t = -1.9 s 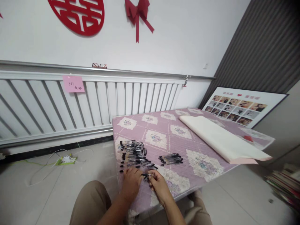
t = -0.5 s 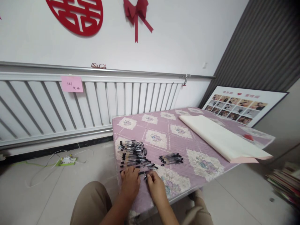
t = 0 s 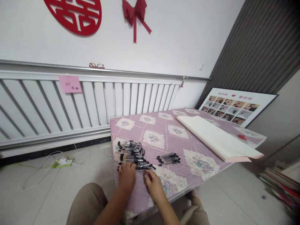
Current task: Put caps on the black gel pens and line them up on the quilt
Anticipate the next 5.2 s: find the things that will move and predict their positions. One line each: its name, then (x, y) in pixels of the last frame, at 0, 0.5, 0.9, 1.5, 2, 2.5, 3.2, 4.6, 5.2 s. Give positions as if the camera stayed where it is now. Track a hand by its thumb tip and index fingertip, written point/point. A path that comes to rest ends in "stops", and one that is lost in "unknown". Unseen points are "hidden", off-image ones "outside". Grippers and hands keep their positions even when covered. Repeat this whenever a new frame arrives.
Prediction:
black gel pen: hidden hidden hidden hidden (166, 166) (166, 171) (151, 181) (135, 172) (145, 179)
left hand: (133, 169)/(136, 167) (133, 173)/(136, 171) (132, 173)/(136, 172) (133, 172)/(135, 172) (133, 173)/(136, 173) (133, 173)/(136, 173) (144, 186)/(145, 180) (133, 176)/(135, 172) (140, 182)/(143, 179)
right hand: (146, 175)/(143, 171) (163, 170)/(162, 166) (164, 169)/(164, 165) (162, 169)/(163, 164) (163, 169)/(164, 164) (163, 173)/(164, 169) (160, 178)/(157, 174) (156, 176)/(152, 172) (155, 174)/(153, 178)

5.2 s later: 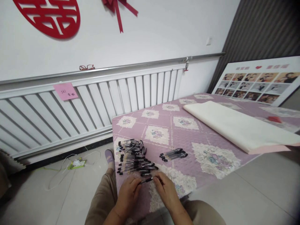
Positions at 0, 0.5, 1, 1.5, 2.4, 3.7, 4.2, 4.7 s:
right hand: (154, 176)/(153, 180) (145, 182)/(147, 188) (147, 184)/(146, 186) (146, 182)/(148, 188) (148, 185)/(147, 186) (150, 182)/(148, 182) (153, 176)/(152, 175) (152, 179)/(148, 177)

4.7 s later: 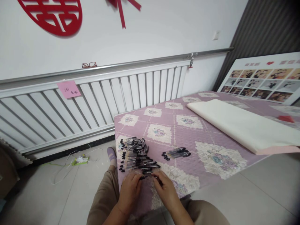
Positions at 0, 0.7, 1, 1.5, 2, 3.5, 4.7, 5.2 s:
black gel pen: hidden hidden hidden hidden hidden (178, 166) (152, 175) (139, 177)
left hand: (139, 180)/(142, 176) (137, 180)/(143, 176) (134, 178)/(142, 172) (135, 177)/(139, 173) (136, 173)/(139, 170) (136, 169)/(139, 167) (145, 181)/(148, 178) (139, 171)/(141, 174)
right hand: (155, 178)/(150, 175) (155, 176)/(152, 175) (155, 176)/(151, 174) (146, 171)/(142, 168) (156, 172)/(153, 169) (175, 167)/(177, 163) (156, 181)/(152, 174) (147, 180)/(144, 179)

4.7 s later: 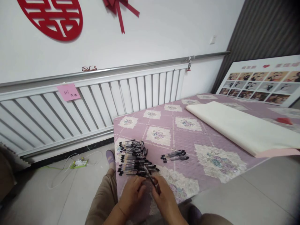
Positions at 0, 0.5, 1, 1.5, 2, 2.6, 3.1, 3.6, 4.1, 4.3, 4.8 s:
black gel pen: (151, 178) (137, 181) (146, 182) (147, 182) (147, 181) (147, 182) stops
left hand: (144, 185)/(146, 182) (138, 175)/(140, 177) (145, 185)/(148, 184) (143, 185)/(146, 184) (144, 184)/(147, 185) (146, 185)/(148, 184) stops
right hand: (154, 185)/(150, 178) (145, 184)/(142, 183) (151, 177)/(150, 174) (151, 179)/(150, 177) (152, 178)/(151, 176) (164, 177)/(164, 174) (162, 175)/(161, 177) (154, 180)/(156, 187) (155, 185)/(152, 177) (154, 181)/(154, 187) (154, 182)/(154, 185)

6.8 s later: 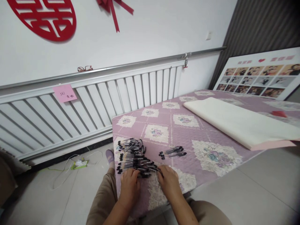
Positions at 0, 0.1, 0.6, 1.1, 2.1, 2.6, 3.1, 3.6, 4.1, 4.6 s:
black gel pen: hidden (174, 155) (174, 159) (173, 167) (144, 178) (143, 180) (141, 179) (142, 177) (140, 178) (141, 180)
left hand: (135, 180)/(140, 173) (135, 180)/(140, 173) (135, 179)/(141, 173) (138, 179)/(143, 174) (140, 180)/(145, 177) (143, 182)/(146, 180) (143, 182)/(146, 180) (142, 180)/(145, 178) (143, 181)/(145, 180) (144, 183)/(146, 181)
right hand: (160, 171)/(157, 168) (163, 168)/(161, 162) (167, 164)/(168, 157) (175, 168)/(175, 164) (160, 172)/(158, 173) (153, 178)/(151, 178) (156, 175)/(155, 174) (159, 178)/(156, 174) (157, 173)/(156, 174) (152, 176)/(154, 183)

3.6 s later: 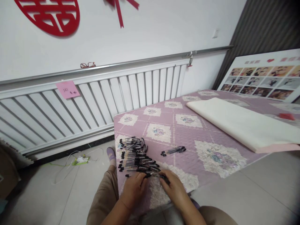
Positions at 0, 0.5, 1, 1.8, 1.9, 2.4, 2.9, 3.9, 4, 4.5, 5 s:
black gel pen: (144, 176) (142, 177) (143, 179) (143, 178) (143, 178) (143, 178) (143, 178) (144, 179) (144, 181) (139, 181) (137, 181)
right hand: (161, 177)/(159, 174) (160, 172)/(158, 174) (154, 176)/(156, 182) (154, 178)/(153, 177) (154, 176)/(155, 182) (154, 178)/(153, 177) (154, 180)/(153, 176) (153, 180)/(150, 178) (152, 182)/(148, 179) (156, 177)/(153, 175) (156, 176)/(152, 171)

